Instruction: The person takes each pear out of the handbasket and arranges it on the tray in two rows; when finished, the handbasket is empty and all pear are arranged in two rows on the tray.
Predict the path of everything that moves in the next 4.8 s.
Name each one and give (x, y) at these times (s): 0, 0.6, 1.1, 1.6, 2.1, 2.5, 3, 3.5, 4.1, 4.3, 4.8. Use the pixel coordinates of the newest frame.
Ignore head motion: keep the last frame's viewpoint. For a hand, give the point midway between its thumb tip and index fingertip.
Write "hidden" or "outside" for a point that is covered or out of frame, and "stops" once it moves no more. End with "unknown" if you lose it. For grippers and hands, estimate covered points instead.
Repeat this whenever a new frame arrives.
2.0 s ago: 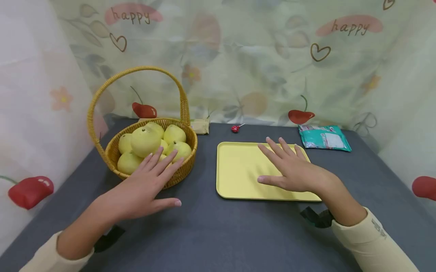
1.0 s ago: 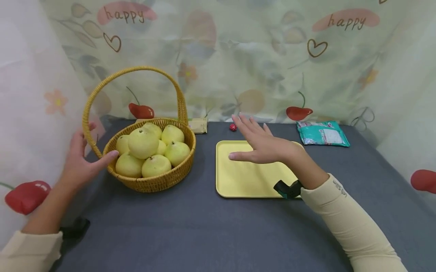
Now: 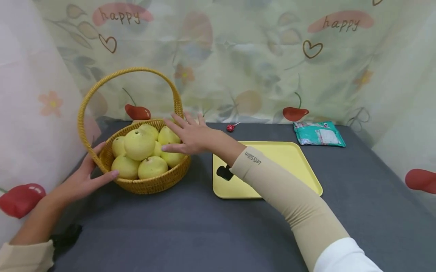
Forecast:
yellow-green pear: (139, 144) (139, 144) (138, 144) (144, 138) (152, 132) (162, 126) (188, 124) (210, 130) (222, 142) stops
right hand: (165, 133) (138, 132) (136, 142) (140, 136) (148, 130) (159, 125) (184, 122) (205, 131) (219, 140) (218, 140) (212, 132)

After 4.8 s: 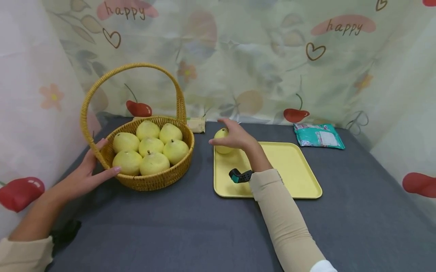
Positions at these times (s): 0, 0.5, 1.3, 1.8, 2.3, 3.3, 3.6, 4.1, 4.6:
yellow-green pear: (176, 152) (176, 152) (176, 151) (177, 142) (182, 133) (217, 117) (227, 117) (245, 124) (248, 138)
right hand: (214, 130) (179, 140) (175, 146) (178, 135) (184, 127) (219, 113) (227, 109) (243, 117) (245, 131)

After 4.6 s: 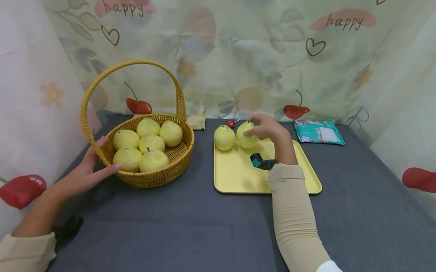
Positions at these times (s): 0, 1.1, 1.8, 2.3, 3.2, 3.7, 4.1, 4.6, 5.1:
yellow-green pear: (154, 162) (154, 162) (154, 162) (154, 162) (154, 162) (153, 161) (153, 161) (154, 160) (156, 151)
right hand: (245, 128) (245, 130) (247, 115) (230, 109) (152, 156) (153, 158) (152, 158) (153, 155) (155, 145)

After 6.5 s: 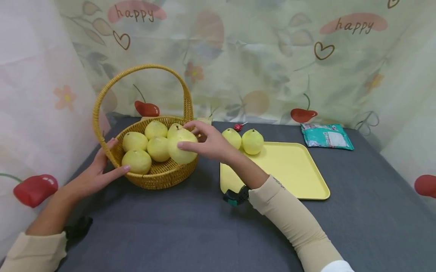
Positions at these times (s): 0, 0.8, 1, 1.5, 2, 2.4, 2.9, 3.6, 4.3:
yellow-green pear: (183, 146) (216, 135) (226, 130) (251, 118) (271, 117) (278, 127) (277, 140) stops
right hand: (183, 137) (216, 127) (227, 122) (251, 111) (269, 109) (275, 118) (274, 132) (274, 135) (270, 123)

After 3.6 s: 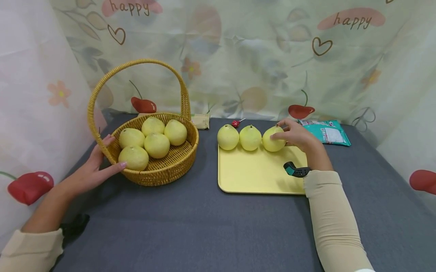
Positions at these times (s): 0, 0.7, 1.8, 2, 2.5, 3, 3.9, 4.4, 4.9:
yellow-green pear: (157, 145) (157, 145) (157, 145) (157, 145) (157, 145) (159, 149) (158, 148) (168, 141) (179, 138)
right hand: (272, 132) (268, 119) (175, 134) (167, 138) (159, 143) (160, 146) (154, 143) (164, 134) (180, 130)

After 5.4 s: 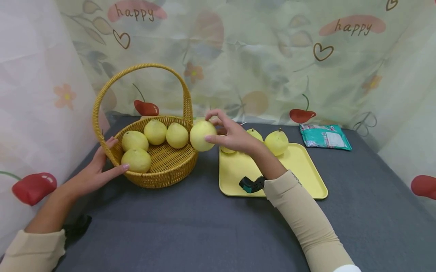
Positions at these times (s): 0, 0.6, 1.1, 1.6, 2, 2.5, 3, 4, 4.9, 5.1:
yellow-green pear: (203, 136) (231, 132) (261, 114) (299, 119) (299, 138) (297, 143) stops
right hand: (206, 129) (235, 124) (265, 108) (301, 113) (296, 130) (295, 136) (294, 137) (213, 119) (171, 127) (172, 128)

